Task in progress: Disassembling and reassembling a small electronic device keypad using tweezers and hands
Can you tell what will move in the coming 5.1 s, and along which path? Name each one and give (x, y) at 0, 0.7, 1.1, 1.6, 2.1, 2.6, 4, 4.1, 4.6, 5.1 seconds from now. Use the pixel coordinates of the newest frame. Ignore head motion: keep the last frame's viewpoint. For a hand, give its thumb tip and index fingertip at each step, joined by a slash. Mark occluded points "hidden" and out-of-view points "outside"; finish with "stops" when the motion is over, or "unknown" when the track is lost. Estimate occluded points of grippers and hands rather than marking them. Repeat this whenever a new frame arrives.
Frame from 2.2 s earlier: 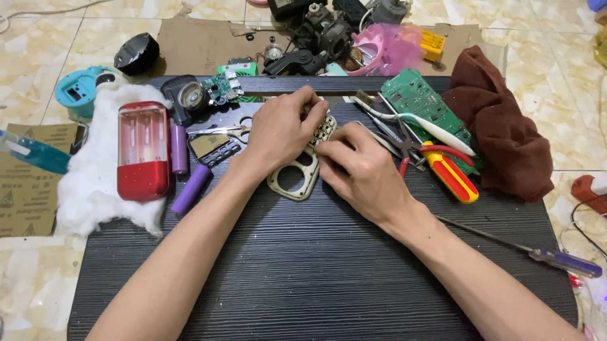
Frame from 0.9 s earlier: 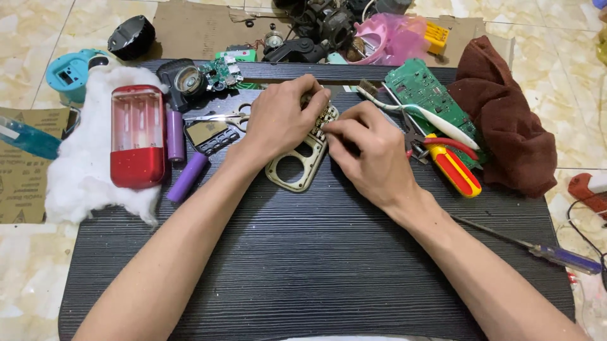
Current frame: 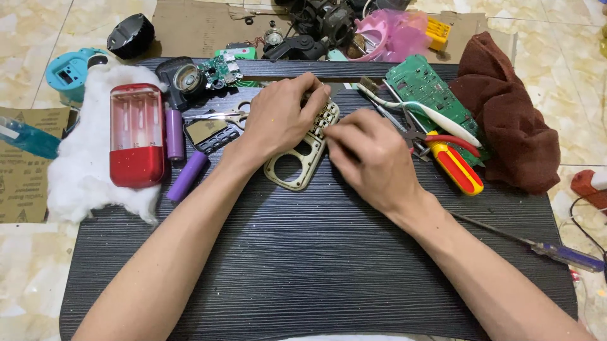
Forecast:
beige plastic keypad faceplate: (303, 146) (301, 149) (301, 149) (300, 149) (301, 149) (301, 150) (302, 147) (304, 145) (316, 134) (309, 132)
left hand: (328, 89)/(323, 100) (332, 94)/(330, 102) (334, 97)/(330, 104) (332, 97)/(328, 104) (333, 96)/(328, 105) (330, 95)/(328, 107) (327, 94)/(328, 102) (328, 89)/(332, 92) (325, 83)/(339, 73) (304, 72)/(333, 76)
right hand: (329, 138)/(325, 133) (328, 135)/(321, 130) (329, 134)/(321, 130) (341, 121)/(334, 118) (334, 129)/(325, 128) (335, 123)/(328, 122) (338, 125)/(330, 117) (341, 121)/(332, 115) (356, 113)/(355, 91) (345, 111)/(345, 101)

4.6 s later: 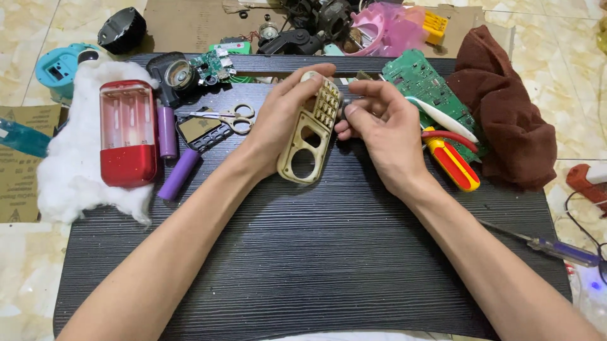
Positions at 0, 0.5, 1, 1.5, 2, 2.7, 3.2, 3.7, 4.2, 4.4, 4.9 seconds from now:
left hand: (320, 78)/(334, 68) (298, 67)/(329, 71) (308, 73)/(336, 75) (327, 79)/(360, 85) (325, 77)/(357, 90) (328, 75)/(358, 83) (327, 74)/(361, 89) (322, 76)/(353, 92) (324, 75)/(356, 90) (320, 76)/(354, 90) (319, 74)/(348, 80)
right hand: (352, 108)/(351, 86) (341, 106)/(340, 97) (340, 106)/(344, 94) (331, 110)/(334, 102) (335, 115)/(338, 104) (336, 116)/(344, 107) (340, 110)/(349, 104) (337, 118)/(346, 111) (335, 115)/(346, 108) (355, 98)/(368, 94) (338, 110)/(354, 105)

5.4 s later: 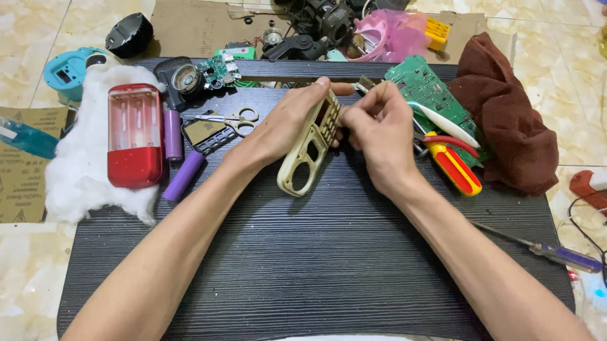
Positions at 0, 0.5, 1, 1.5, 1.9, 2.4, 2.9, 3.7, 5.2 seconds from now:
beige plastic keypad faceplate: (310, 142) (310, 143) (307, 143) (308, 143) (307, 142) (308, 144) (307, 141) (305, 148) (296, 149)
left hand: (326, 82)/(356, 90) (334, 84)/(359, 90) (335, 85)/(359, 89) (333, 84)/(358, 91) (330, 83)/(355, 89) (337, 83)/(359, 92) (330, 82)/(353, 94) (347, 140)/(353, 112) (338, 142)/(345, 124)
right hand: (346, 114)/(361, 106) (348, 109)/(365, 105) (348, 111)/(363, 109) (342, 115)/(361, 112) (352, 109)/(369, 108) (341, 113)/(358, 112) (352, 103)/(365, 100) (333, 109)/(338, 97) (342, 118)/(327, 124)

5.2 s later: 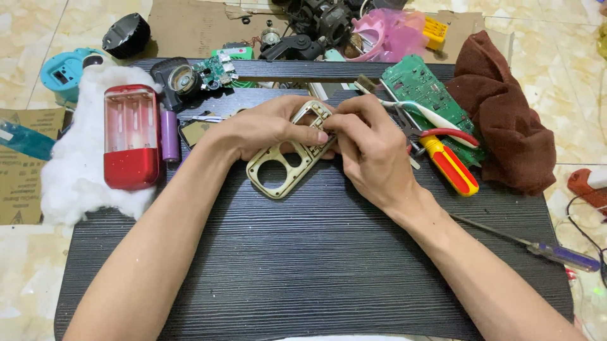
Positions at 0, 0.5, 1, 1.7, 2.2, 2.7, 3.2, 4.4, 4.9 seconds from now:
right hand: (339, 119)/(324, 125) (345, 116)/(330, 119) (340, 116)/(325, 124) (345, 113)/(333, 120) (342, 117)/(328, 124) (342, 118)/(329, 122) (343, 114)/(332, 112) (333, 117)/(324, 122) (333, 118)/(325, 122)

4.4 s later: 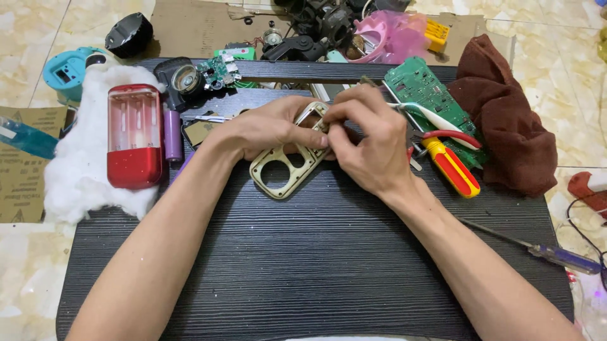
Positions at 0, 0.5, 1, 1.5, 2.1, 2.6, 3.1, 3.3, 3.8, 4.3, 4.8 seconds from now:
right hand: (335, 117)/(326, 122) (335, 119)/(327, 122) (339, 114)/(329, 117) (340, 117)/(330, 119) (345, 113)/(336, 115) (339, 126)/(327, 129) (342, 122)/(332, 127) (339, 127)/(329, 129) (339, 124)/(330, 126) (328, 132)/(316, 134) (336, 125)/(326, 127)

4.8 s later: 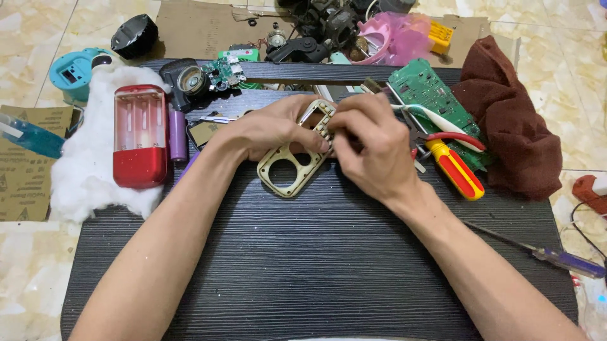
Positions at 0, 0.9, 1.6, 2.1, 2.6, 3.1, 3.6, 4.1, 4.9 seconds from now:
beige plastic keypad faceplate: (299, 149) (298, 147) (300, 148) (299, 146) (299, 145) (297, 147) (311, 131) (327, 125) (328, 125)
left hand: (324, 151)/(337, 120) (324, 146)/(338, 113) (329, 149)/(341, 118) (325, 148)/(338, 116) (328, 148)/(342, 114) (323, 148)/(337, 116) (330, 114)/(326, 79) (323, 98)/(313, 77) (326, 107)/(320, 72)
right hand: (340, 126)/(331, 128) (342, 129)/(332, 129) (343, 129)/(335, 128) (336, 132)/(328, 133) (347, 120)/(341, 123) (336, 134)/(327, 134) (350, 110)/(342, 99) (357, 107)/(351, 102) (363, 108)/(365, 105)

